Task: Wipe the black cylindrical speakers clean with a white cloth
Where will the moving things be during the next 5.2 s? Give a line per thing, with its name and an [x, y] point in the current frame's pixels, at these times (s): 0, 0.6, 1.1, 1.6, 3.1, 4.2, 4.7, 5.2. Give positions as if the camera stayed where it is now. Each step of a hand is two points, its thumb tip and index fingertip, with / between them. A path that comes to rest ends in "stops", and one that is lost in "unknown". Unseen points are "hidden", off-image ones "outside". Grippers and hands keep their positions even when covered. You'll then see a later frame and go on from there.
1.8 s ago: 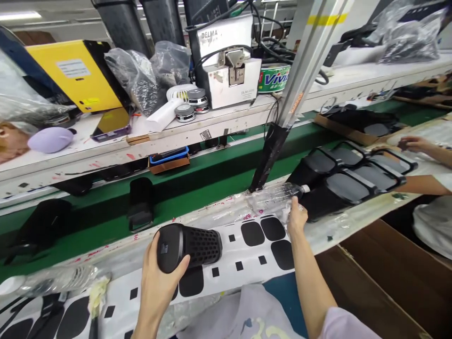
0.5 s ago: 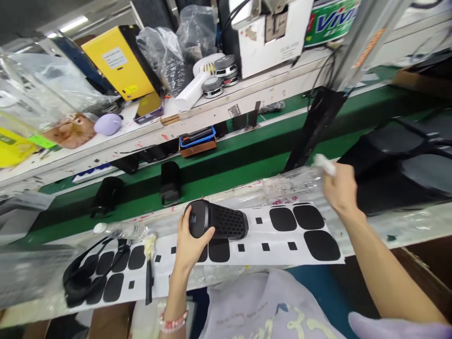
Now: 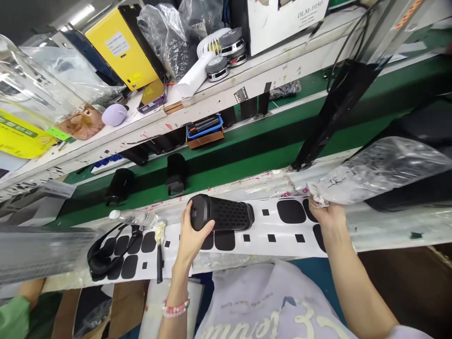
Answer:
white cloth: [317, 198] [329, 149] [217, 207] [226, 187] [223, 190] [225, 191] [224, 191] [212, 199]
clear plastic bottle with white cap: [374, 172] [309, 172] [284, 169] stops
left hand: [210, 219]/[191, 201] [223, 222]/[199, 200] [224, 219]/[203, 198] [228, 225]/[205, 200] [224, 215]/[202, 193] [221, 215]/[200, 194] [220, 213]/[199, 194] [209, 219]/[190, 206]
right hand: [330, 186]/[324, 182] [337, 155]/[336, 146] [220, 219]/[212, 196] [232, 183]/[234, 199] [218, 192]/[233, 191] [216, 194]/[229, 190] [211, 192]/[225, 193] [212, 202]/[213, 209]

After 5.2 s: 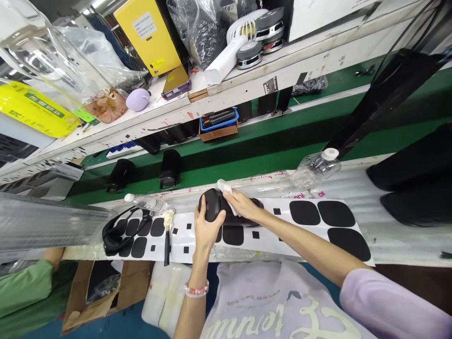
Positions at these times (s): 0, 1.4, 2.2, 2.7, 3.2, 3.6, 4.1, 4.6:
black cylindrical speaker with handle: [227, 207] [279, 200] [269, 212] [243, 203] [248, 207] [228, 192] [230, 198] [235, 200]
white cloth: [226, 192] [387, 170] [340, 164] [314, 161] [337, 166] [317, 164] [309, 167] [312, 165]
left hand: [221, 211]/[203, 197] [189, 233]/[212, 212] [196, 216]/[201, 196] [197, 231]/[183, 197] [193, 212]/[199, 199] [188, 210]/[188, 198] [190, 211]/[193, 203] [200, 214]/[206, 206]
right hand: [226, 195]/[226, 202] [372, 174]/[362, 180] unknown

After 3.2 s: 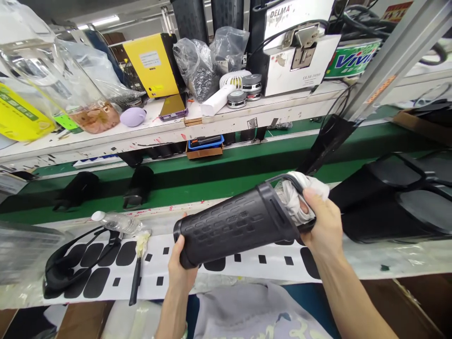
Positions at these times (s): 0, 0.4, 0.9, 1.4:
black cylindrical speaker with handle: [233, 226] [214, 210] [216, 216] [220, 219]
white cloth: [302, 191] [288, 189] stops
left hand: [177, 232]/[183, 217] [173, 228]/[173, 216] [174, 230]/[177, 221] [184, 233]/[191, 225]
right hand: [301, 185]/[303, 205] [290, 191]/[291, 204] [270, 194]/[274, 198] [275, 194]/[282, 202]

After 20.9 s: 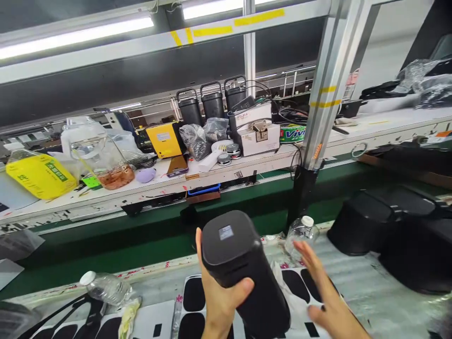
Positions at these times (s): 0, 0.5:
black cylindrical speaker with handle: [244, 273] [234, 252]
left hand: [243, 271]/[204, 232] [232, 249]/[216, 231]
right hand: [301, 304]/[291, 250] [242, 273]/[242, 239]

